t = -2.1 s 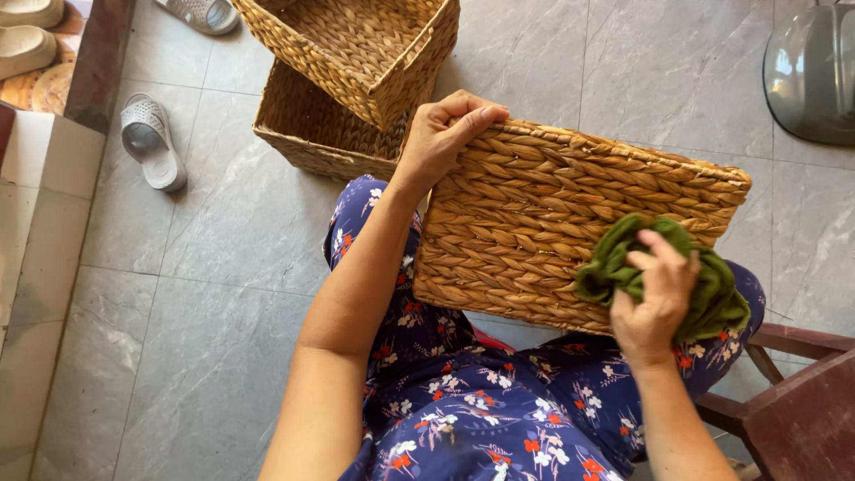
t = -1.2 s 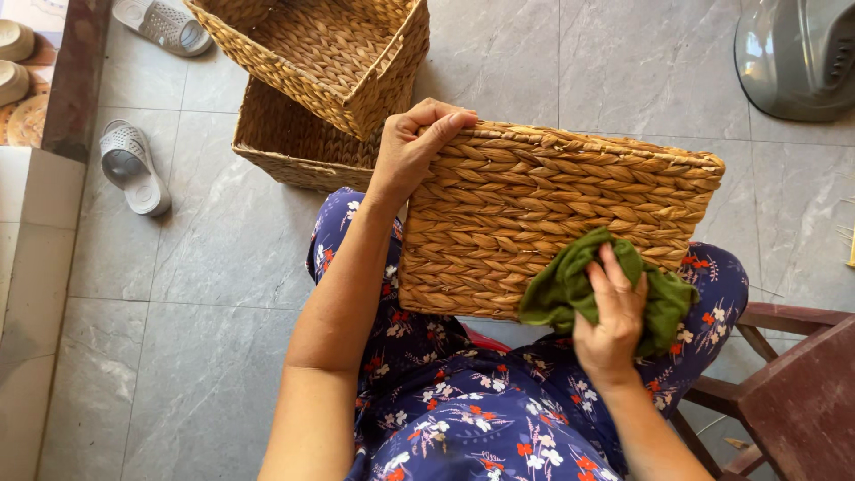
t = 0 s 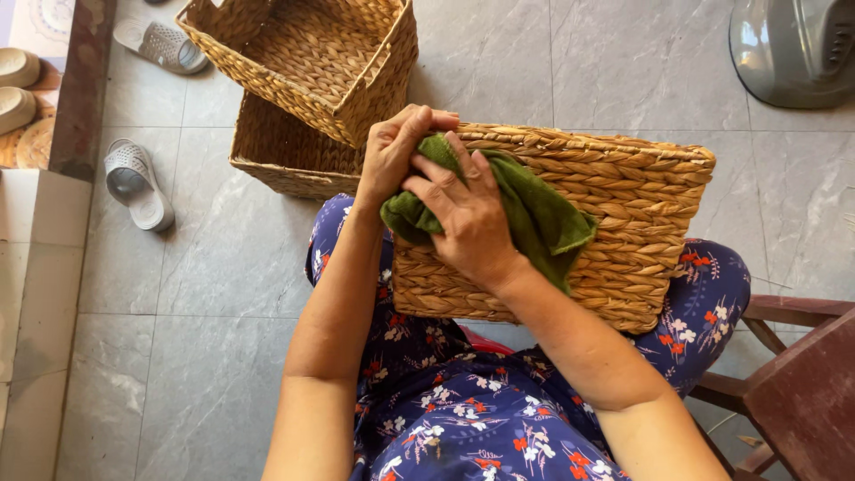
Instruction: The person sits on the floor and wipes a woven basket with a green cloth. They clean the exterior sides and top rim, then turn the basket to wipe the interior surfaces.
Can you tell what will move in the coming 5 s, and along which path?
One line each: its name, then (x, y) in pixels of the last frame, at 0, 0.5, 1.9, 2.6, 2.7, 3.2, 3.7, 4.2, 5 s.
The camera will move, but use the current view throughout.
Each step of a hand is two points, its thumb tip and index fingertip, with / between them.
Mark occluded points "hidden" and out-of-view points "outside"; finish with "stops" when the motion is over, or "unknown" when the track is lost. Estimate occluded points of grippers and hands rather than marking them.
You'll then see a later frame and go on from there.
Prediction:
green cloth: (492, 211) (651, 212) (515, 219) (499, 244) (478, 250) (636, 259) (472, 279) (607, 283) (534, 201)
right hand: (429, 209)/(411, 182) (643, 190)/(646, 141) (445, 234)/(428, 194) (436, 263)/(406, 228) (402, 286)/(378, 245) (607, 254)/(619, 224) (419, 315)/(385, 292) (582, 289)/(583, 251) (521, 219)/(511, 183)

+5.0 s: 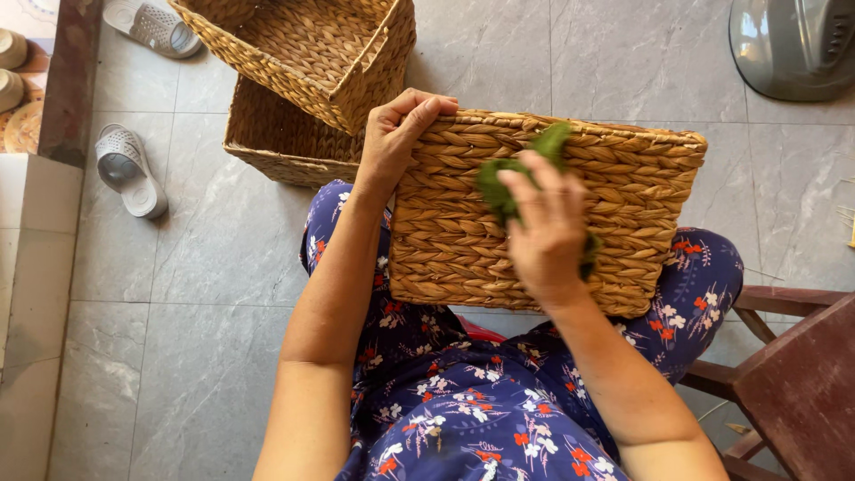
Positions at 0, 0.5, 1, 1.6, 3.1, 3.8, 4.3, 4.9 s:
green cloth: (532, 190) (604, 204) (615, 206) (459, 162) (637, 222) (565, 253) (470, 240) (664, 252)
right hand: (518, 208)/(509, 171) (625, 190)/(632, 150) (607, 209)/(612, 170) (449, 193)/(435, 157) (626, 237)/(632, 203) (557, 267)/(555, 236) (454, 276)/(452, 246) (674, 238)/(690, 205)

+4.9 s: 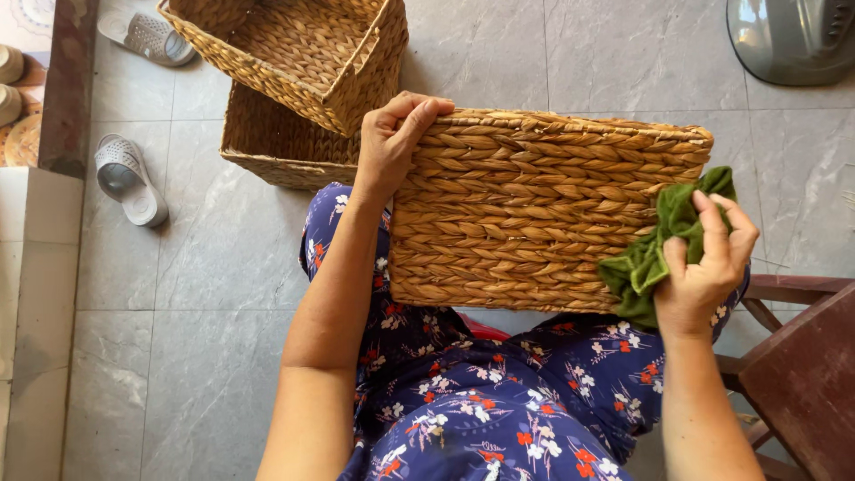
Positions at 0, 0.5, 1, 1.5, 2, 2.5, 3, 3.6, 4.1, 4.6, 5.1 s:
rectangular woven basket: (545, 211) (540, 211) (547, 213) (544, 212) (549, 209) (545, 213) (546, 208) (542, 209) (544, 209) (524, 205) (569, 198)
green cloth: (665, 246) (511, 182) (635, 184) (473, 182) (678, 193) (458, 232) (639, 228) (488, 268) (695, 208) (680, 187) (779, 256)
left hand: (431, 105)/(446, 108) (424, 102)/(439, 105) (433, 107)/(448, 110) (428, 102)/(445, 106) (433, 103)/(449, 108) (425, 99)/(442, 106) (429, 104)/(445, 108) (422, 101)/(440, 104) (421, 98)/(442, 94) (378, 70)/(394, 71) (324, 92)/(375, 74)
right hand: (674, 231)/(690, 197) (462, 182)/(452, 157) (586, 229)/(651, 177) (470, 201)/(462, 157) (688, 188)/(717, 150) (412, 269)/(394, 233) (640, 249)/(633, 210) (456, 302)/(433, 279) (720, 188)/(736, 165) (692, 168)/(699, 138) (761, 214)/(759, 176)

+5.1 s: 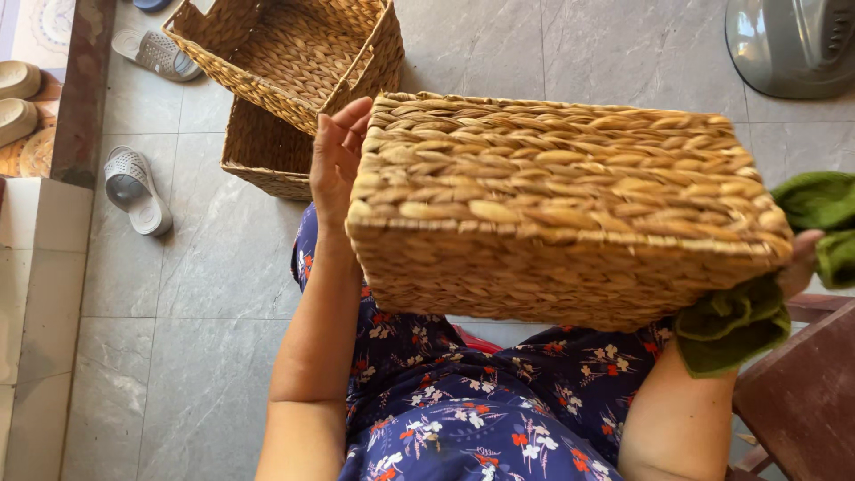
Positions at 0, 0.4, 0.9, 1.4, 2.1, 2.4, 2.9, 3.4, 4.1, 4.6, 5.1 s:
rectangular woven basket: (558, 214) (549, 209) (528, 232) (559, 179) (562, 194) (559, 194) (564, 197) stops
green cloth: (772, 274) (764, 287) (732, 333) (794, 300) (475, 302) (592, 275) (546, 282) (594, 282) (596, 257) (516, 270) (559, 246)
left hand: (317, 109)/(368, 91) (351, 124)/(361, 102) (376, 205)/(388, 189) (378, 235)/(390, 219) (418, 257)/(423, 253) (415, 260)/(424, 254) (414, 251)/(423, 242) (420, 256)/(424, 259) stops
right hand: (753, 231)/(751, 193) (774, 247)/(748, 220) (779, 299)/(737, 294) outside/(805, 255) (435, 252)/(432, 230) (582, 256)/(584, 238) (443, 253)/(437, 233) (583, 265)/(590, 255) (599, 258)/(604, 247) (430, 262)/(426, 244) (570, 259)/(578, 251)

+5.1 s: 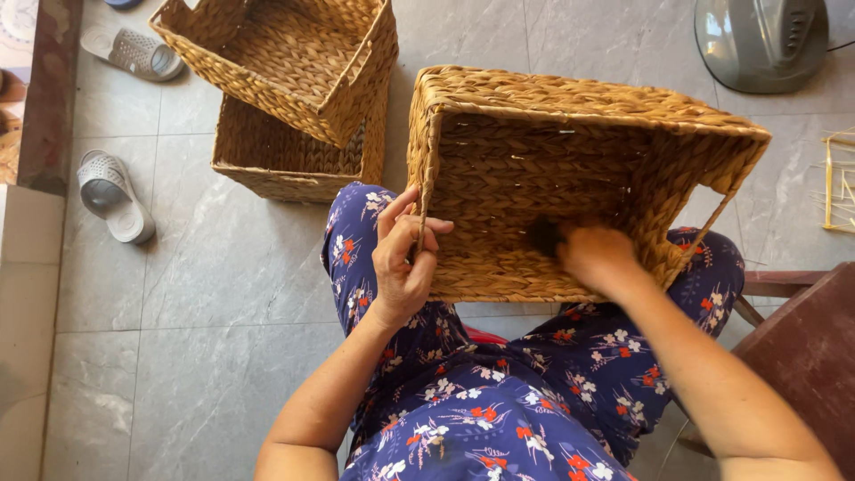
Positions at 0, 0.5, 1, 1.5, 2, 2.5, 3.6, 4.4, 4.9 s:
rectangular woven basket: (572, 184) (566, 185) (571, 185) (571, 182) (565, 182) (569, 183) (565, 186) (561, 180) (553, 191)
green cloth: (550, 238) (481, 236) (499, 248) (564, 237) (477, 243) (544, 242) (469, 246) (454, 157) (574, 176)
left hand: (421, 249)/(429, 251) (413, 250)/(423, 251) (416, 244)/(426, 243) (419, 248)/(429, 245) (412, 245)/(424, 241) (417, 240)/(427, 237) (409, 238)/(422, 227) (417, 224)/(423, 227) (416, 231)/(423, 234)
right hand: (562, 250)/(569, 242) (512, 251)/(503, 232) (486, 260)/(477, 237) (587, 245)/(581, 230) (437, 264)/(432, 240) (545, 257)/(544, 237) (444, 263)/(428, 235) (446, 153)/(443, 106) (605, 167)/(616, 147)

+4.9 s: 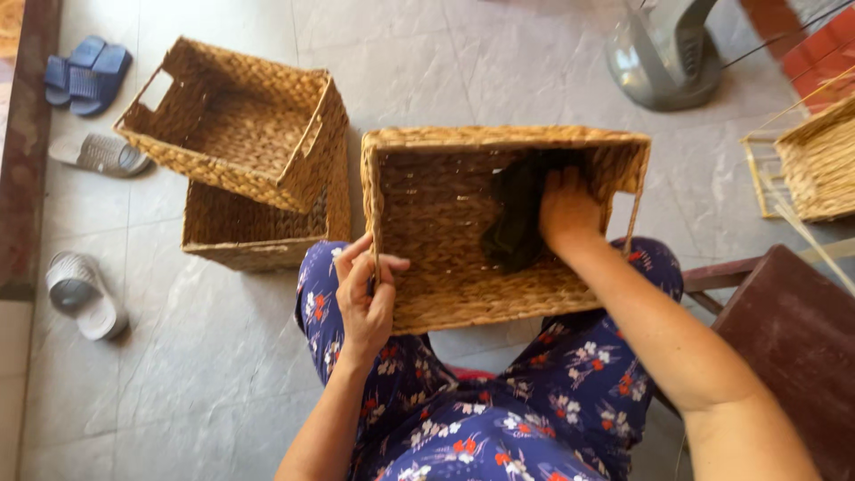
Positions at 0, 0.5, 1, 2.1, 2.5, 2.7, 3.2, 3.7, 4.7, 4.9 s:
green cloth: (524, 207) (407, 193) (510, 200) (472, 181) (485, 204) (553, 214) (423, 225) (503, 233) (423, 192) (438, 200)
left hand: (381, 281)/(387, 283) (377, 272)/(383, 276) (384, 273)/(390, 278) (379, 287)/(385, 289) (377, 287)/(383, 287) (385, 283)/(392, 280) (374, 290)/(385, 287) (379, 288)/(385, 287) (368, 301)/(380, 293) (367, 300)/(377, 293)
right hand: (550, 195)/(555, 176) (417, 199)/(392, 167) (514, 202)/(513, 153) (465, 202)/(444, 168) (495, 228)/(469, 216) (549, 217)/(535, 204) (436, 264)/(408, 253) (480, 275)/(469, 244) (408, 233)/(397, 200) (446, 217)/(423, 182)

